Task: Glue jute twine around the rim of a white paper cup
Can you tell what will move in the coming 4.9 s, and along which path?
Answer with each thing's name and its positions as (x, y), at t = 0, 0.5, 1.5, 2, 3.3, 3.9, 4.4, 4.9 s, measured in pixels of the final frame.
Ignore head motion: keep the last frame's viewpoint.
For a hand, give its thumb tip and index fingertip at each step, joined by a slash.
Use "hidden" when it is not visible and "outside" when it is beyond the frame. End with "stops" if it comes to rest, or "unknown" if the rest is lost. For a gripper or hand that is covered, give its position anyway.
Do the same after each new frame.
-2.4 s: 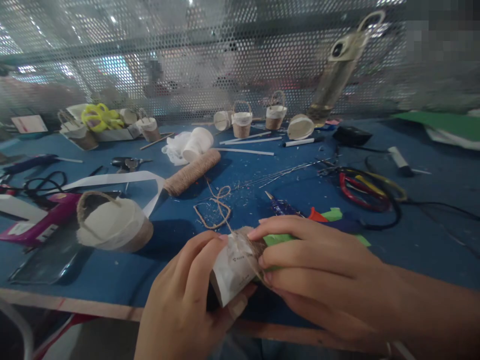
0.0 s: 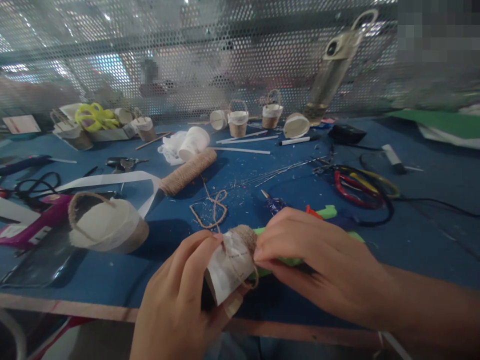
right hand: (260, 255)/(255, 263) (269, 248)/(256, 255) (266, 255)/(250, 263) (262, 281)/(249, 265) (254, 313)/(250, 268) (252, 312)/(253, 273) (254, 306)/(256, 276) (257, 307)/(259, 274)

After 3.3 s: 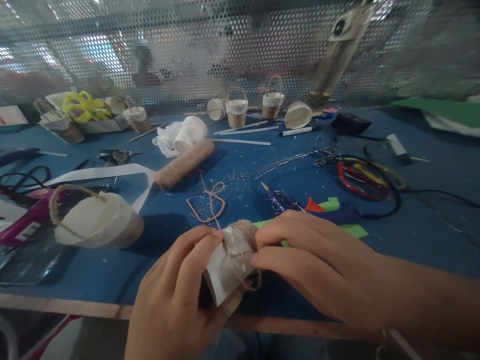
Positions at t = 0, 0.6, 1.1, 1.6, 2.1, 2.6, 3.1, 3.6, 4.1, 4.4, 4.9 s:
right hand: (254, 312)/(250, 265) (252, 311)/(253, 269) (254, 304)/(256, 272) (257, 305)/(259, 271) (276, 268)/(253, 263) (256, 305)/(257, 269) (257, 306)/(257, 268) (261, 301)/(259, 271) (258, 301)/(257, 271) (259, 294)/(259, 269) (259, 289)/(257, 269)

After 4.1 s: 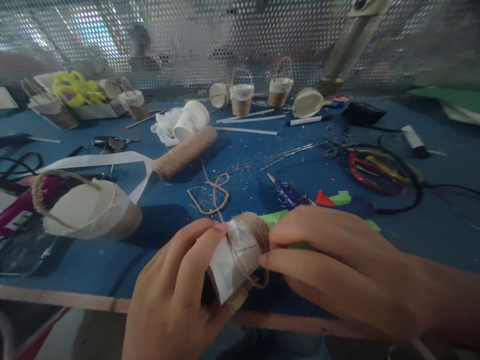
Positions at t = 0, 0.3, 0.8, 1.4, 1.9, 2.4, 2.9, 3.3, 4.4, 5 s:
right hand: (266, 299)/(266, 267) (267, 292)/(267, 266) (267, 287)/(266, 266) (268, 300)/(269, 273) (283, 269)/(267, 268) (280, 272)/(268, 268) (279, 275)/(267, 267) (285, 263)/(268, 270) (273, 284)/(267, 268) (264, 288)/(266, 272)

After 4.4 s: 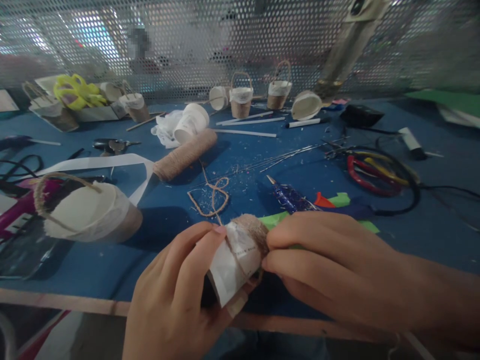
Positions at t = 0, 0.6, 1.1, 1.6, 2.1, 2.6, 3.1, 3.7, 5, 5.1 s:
right hand: (273, 286)/(267, 271) (264, 290)/(266, 274) (270, 281)/(270, 277) (275, 279)/(265, 276) (276, 274)/(271, 280) (272, 275)/(269, 280) (274, 273)/(268, 280) (276, 268)/(267, 271) (285, 251)/(267, 261) (284, 253)/(268, 262)

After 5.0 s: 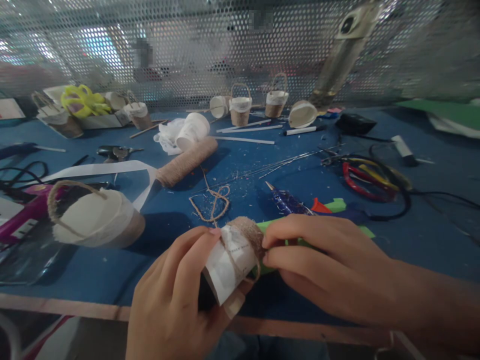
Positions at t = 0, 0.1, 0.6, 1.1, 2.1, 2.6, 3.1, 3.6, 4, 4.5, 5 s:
right hand: (284, 255)/(266, 265) (282, 257)/(268, 266) (279, 255)/(267, 263) (282, 254)/(263, 262) (280, 260)/(265, 272) (283, 267)/(262, 273) (282, 266)/(264, 275) (279, 265)/(267, 279) (279, 269)/(266, 273) (268, 248)/(265, 257) (270, 249)/(265, 256)

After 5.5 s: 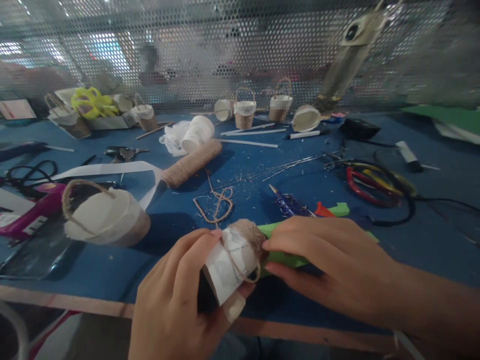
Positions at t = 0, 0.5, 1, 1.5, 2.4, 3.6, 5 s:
right hand: (270, 258)/(265, 252) (270, 271)/(260, 252) (268, 261)/(258, 248) (269, 263)/(258, 249) (268, 264)/(257, 252) (270, 261)/(258, 254) (270, 264)/(255, 257)

